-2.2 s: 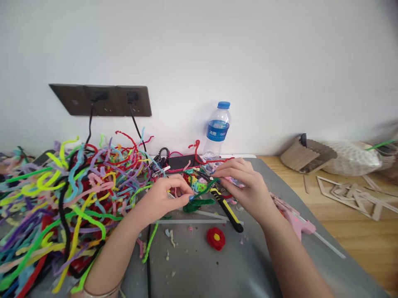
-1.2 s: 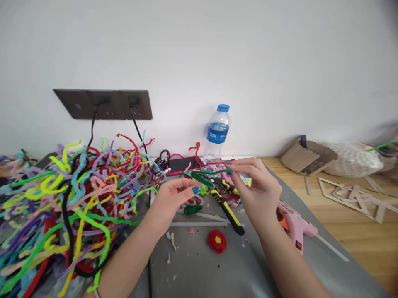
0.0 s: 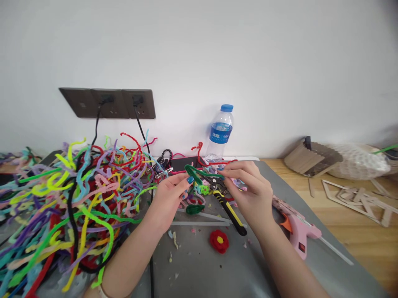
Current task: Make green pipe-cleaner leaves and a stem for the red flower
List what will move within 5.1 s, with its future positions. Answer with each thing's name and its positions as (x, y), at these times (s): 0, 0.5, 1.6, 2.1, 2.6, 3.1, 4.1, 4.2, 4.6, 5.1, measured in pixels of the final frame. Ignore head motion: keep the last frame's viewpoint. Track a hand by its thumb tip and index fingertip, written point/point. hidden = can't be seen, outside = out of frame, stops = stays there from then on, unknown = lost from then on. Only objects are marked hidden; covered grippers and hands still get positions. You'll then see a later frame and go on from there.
right hand: (225, 173)/(218, 178) (217, 178)/(212, 180) (217, 181)/(214, 186) (217, 184)/(210, 185) (216, 185)/(206, 187) (215, 186)/(201, 184) (213, 189)/(198, 187) (213, 189)/(198, 188) (213, 191)/(198, 187) (210, 193)/(197, 186)

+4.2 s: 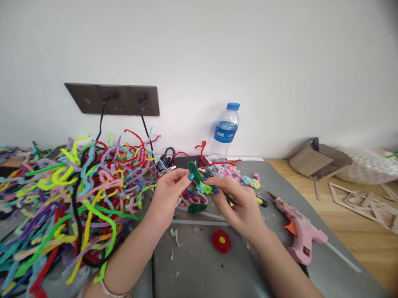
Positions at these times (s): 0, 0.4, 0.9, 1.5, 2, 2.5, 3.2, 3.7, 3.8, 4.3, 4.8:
right hand: (218, 189)/(202, 186) (217, 190)/(202, 186) (214, 192)/(201, 185) (210, 194)/(197, 184) (208, 193)/(198, 184) (207, 194)/(196, 185) (207, 190)/(193, 183) stops

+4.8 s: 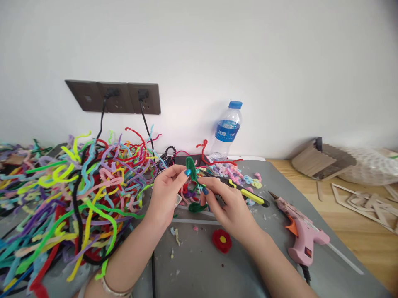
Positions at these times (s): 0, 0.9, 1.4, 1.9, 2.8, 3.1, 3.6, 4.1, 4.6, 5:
right hand: (207, 190)/(193, 185) (207, 191)/(193, 186) (208, 191)/(193, 185) (207, 192)/(193, 185) (205, 194)/(194, 186) (203, 195)/(194, 189) (202, 195)/(197, 175) stops

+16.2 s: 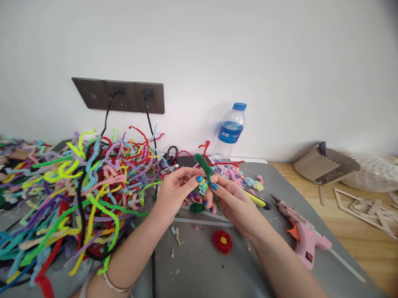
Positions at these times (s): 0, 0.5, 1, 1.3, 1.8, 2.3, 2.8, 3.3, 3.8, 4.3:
dark green pipe cleaner: (207, 171) (203, 174) (201, 174) (199, 174) (198, 174) (202, 174) (211, 185) (216, 192) (214, 195) (212, 201)
left hand: (205, 176)/(203, 176) (200, 172)/(195, 175) (198, 173)/(194, 173) (200, 174)/(195, 175) (199, 173)/(193, 173) (199, 174)/(193, 176) (213, 189)/(205, 190) (220, 200)/(215, 197) (223, 205)/(211, 204) (215, 209)/(206, 211)
right hand: (210, 181)/(208, 188) (207, 183)/(206, 189) (204, 185)/(204, 192) (203, 186)/(206, 191) (205, 185)/(209, 190) (219, 177)/(223, 175) (224, 175)/(224, 177) (218, 180)/(218, 182) (213, 184)/(211, 184) (209, 192)/(213, 194)

